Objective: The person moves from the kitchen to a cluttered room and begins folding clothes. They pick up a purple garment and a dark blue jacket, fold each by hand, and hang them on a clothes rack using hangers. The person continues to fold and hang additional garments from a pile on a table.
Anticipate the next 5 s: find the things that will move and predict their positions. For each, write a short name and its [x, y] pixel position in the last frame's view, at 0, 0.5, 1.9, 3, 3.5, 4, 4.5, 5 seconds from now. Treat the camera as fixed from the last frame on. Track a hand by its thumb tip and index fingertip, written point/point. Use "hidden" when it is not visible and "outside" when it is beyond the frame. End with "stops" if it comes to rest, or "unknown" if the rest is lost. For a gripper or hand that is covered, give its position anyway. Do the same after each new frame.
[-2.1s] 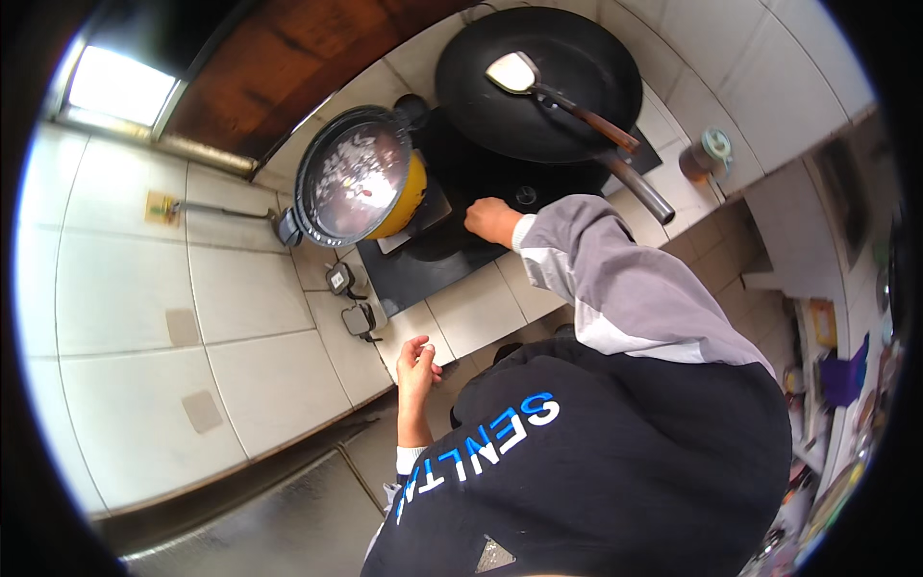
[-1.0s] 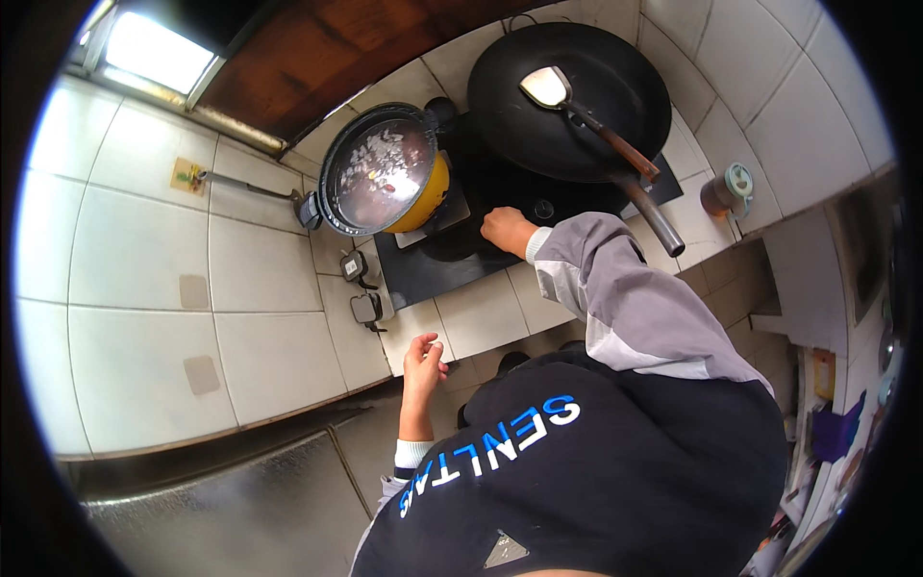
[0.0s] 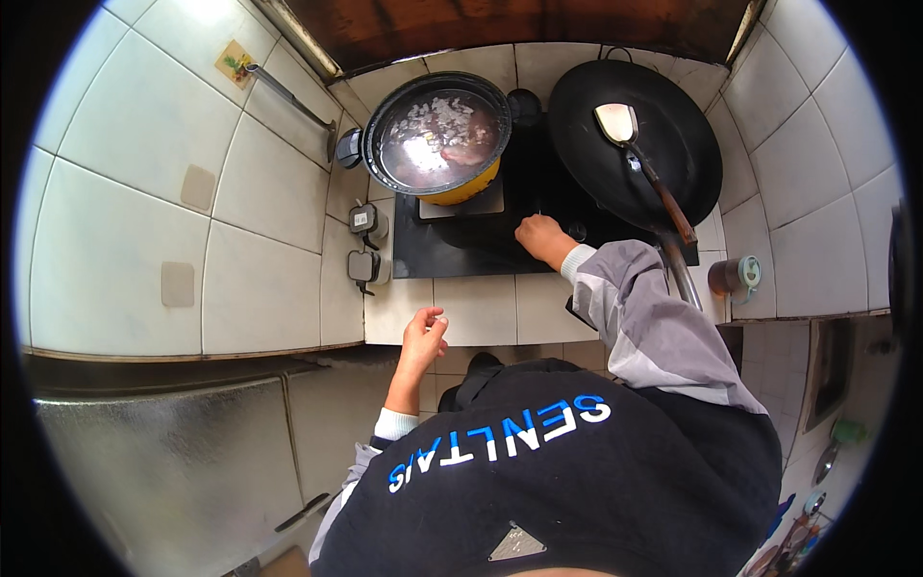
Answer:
black stove knob: [529, 229] [532, 228] [529, 228] [542, 229] [546, 224] [549, 223] [542, 224] [519, 218]
left hand: [445, 321]/[441, 313] [386, 249]/[383, 242] [343, 148]/[350, 155] [378, 368]/[371, 362] [359, 385]/[352, 379] [360, 387]/[352, 380] [367, 384]/[360, 377] [450, 331]/[450, 316]
right hand: [531, 237]/[529, 238] [534, 240]/[536, 239] [552, 105]/[558, 122] [535, 234]/[543, 219] [540, 231]/[545, 215] [542, 231]/[547, 214] [529, 236]/[543, 208] [584, 397]/[598, 388]

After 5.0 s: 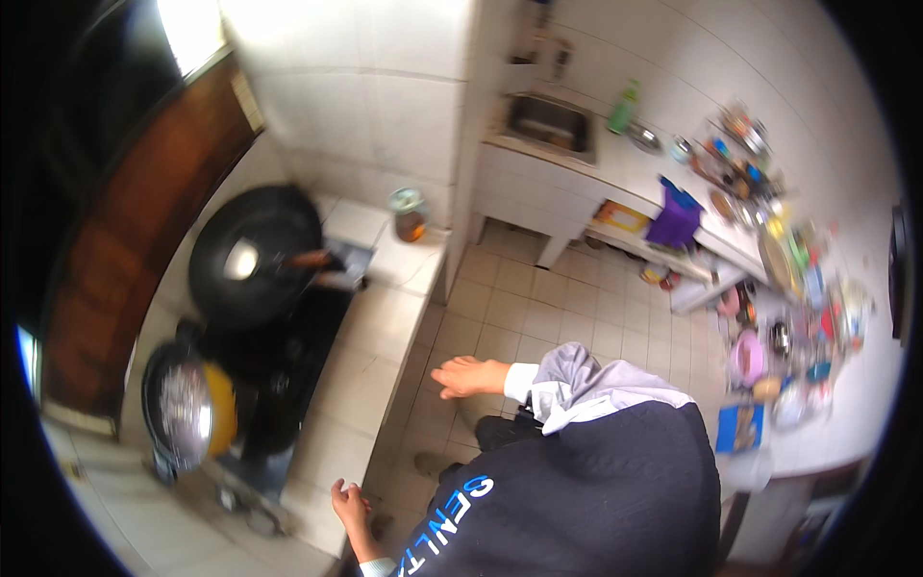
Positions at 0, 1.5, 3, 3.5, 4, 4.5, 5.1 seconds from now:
round wooden chopping board: [780, 263] [780, 263] [799, 233] [795, 218] [791, 213] stops
left hand: [352, 485]/[341, 479] [754, 273]/[751, 272] [784, 231]/[782, 236] [773, 207]/[778, 214] [772, 203]/[769, 212] [774, 206]/[767, 216] [774, 230]/[769, 234]
right hand: [447, 397]/[445, 381] [780, 309]/[778, 318] [815, 231]/[813, 227] [814, 215]/[811, 220] [810, 205]/[807, 209] [811, 210]/[809, 209] [793, 289]/[797, 287]

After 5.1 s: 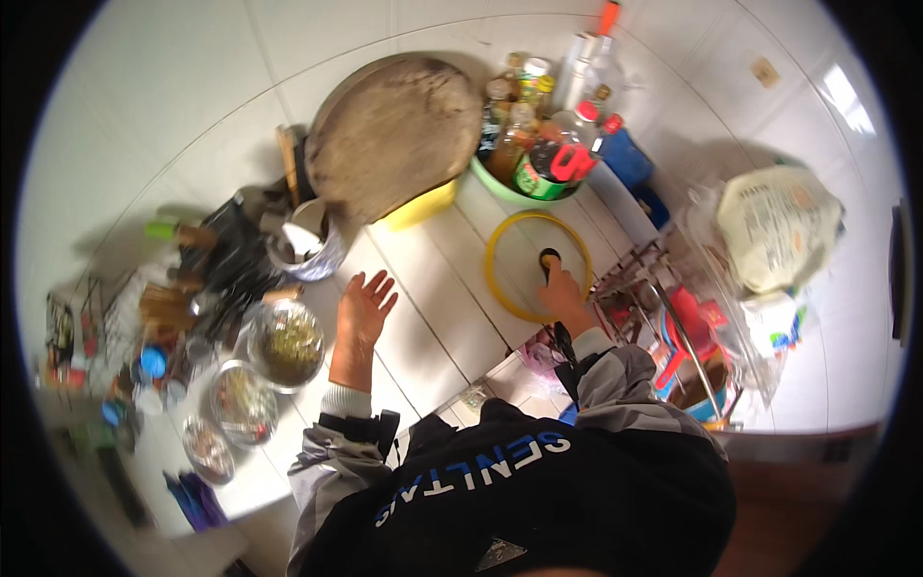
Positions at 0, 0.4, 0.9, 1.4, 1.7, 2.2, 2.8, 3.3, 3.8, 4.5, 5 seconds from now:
yellow-rimmed glass lid: [538, 265] [533, 274] [319, 550] outside outside hidden hidden hidden hidden hidden hidden
left hand: [358, 275]/[368, 271] [348, 476]/[340, 466] outside outside outside outside outside outside outside outside outside
right hand: [544, 286]/[558, 258] [557, 284]/[552, 247] [355, 554]/[312, 530] outside outside unknown

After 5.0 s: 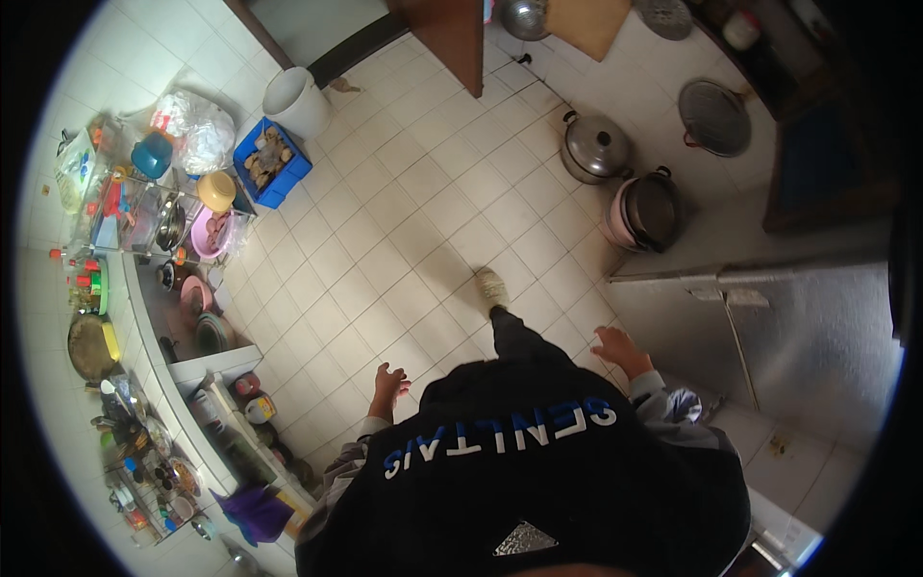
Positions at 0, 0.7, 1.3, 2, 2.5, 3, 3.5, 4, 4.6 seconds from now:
left hand: [402, 371]/[387, 364] [326, 245]/[323, 255] [293, 132]/[287, 142] [237, 89]/[233, 95] [260, 80]/[261, 83] [352, 39]/[356, 41] [442, 45]/[447, 45] [582, 57]/[586, 60] [558, 59]/[559, 61]
right hand: [593, 351]/[597, 334] [452, 98]/[453, 89] [395, 29]/[397, 26] [394, 68]/[400, 69] [372, 54]/[381, 58] [413, 141]/[424, 151] [479, 162]/[487, 173] [501, 181]/[498, 196] [539, 180]/[535, 195]

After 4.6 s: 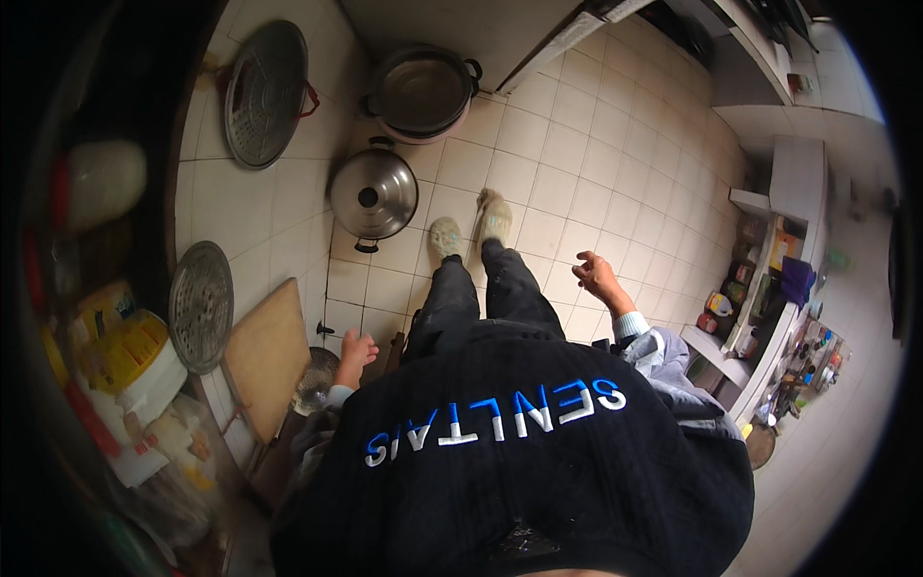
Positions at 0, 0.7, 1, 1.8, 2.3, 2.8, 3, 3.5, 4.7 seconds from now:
left hand: [367, 336]/[356, 329] [378, 332]/[365, 323] [409, 336]/[391, 328] [456, 438]/[443, 433] [440, 441]/[425, 437] [462, 435]/[449, 434] [470, 420]/[457, 418] [495, 436]/[489, 435] [567, 405]/[571, 399]
right hand: [574, 269]/[578, 259] [603, 299]/[607, 290] [611, 297]/[613, 285] [593, 305]/[593, 292] [593, 328]/[594, 315] [581, 294]/[578, 280] [579, 264]/[573, 251] [519, 273]/[515, 260] [428, 415]/[425, 413]

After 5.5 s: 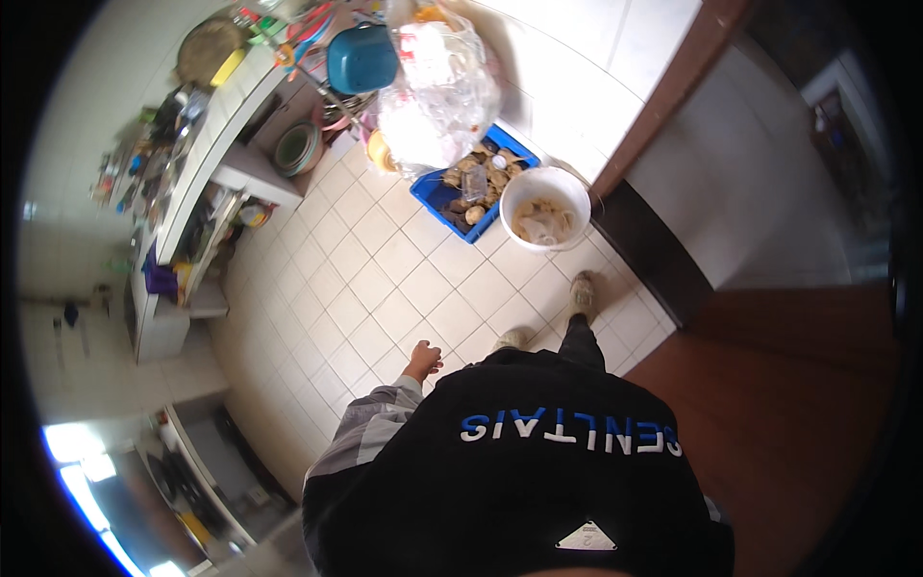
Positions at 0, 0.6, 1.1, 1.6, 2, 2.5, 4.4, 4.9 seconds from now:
left hand: [438, 350]/[429, 341] [484, 352]/[476, 349] [470, 333]/[462, 330] [482, 308]/[472, 303] [499, 328]/[491, 325] [636, 250]/[631, 261] [749, 208]/[747, 209] [752, 121]/[748, 126]
right hand: [627, 402]/[627, 401] [677, 306]/[677, 304] [681, 329]/[683, 326] [679, 322]/[679, 317] [691, 273]/[688, 272] [727, 258]/[724, 260] [819, 226]/[818, 229] [824, 230]/[818, 233]

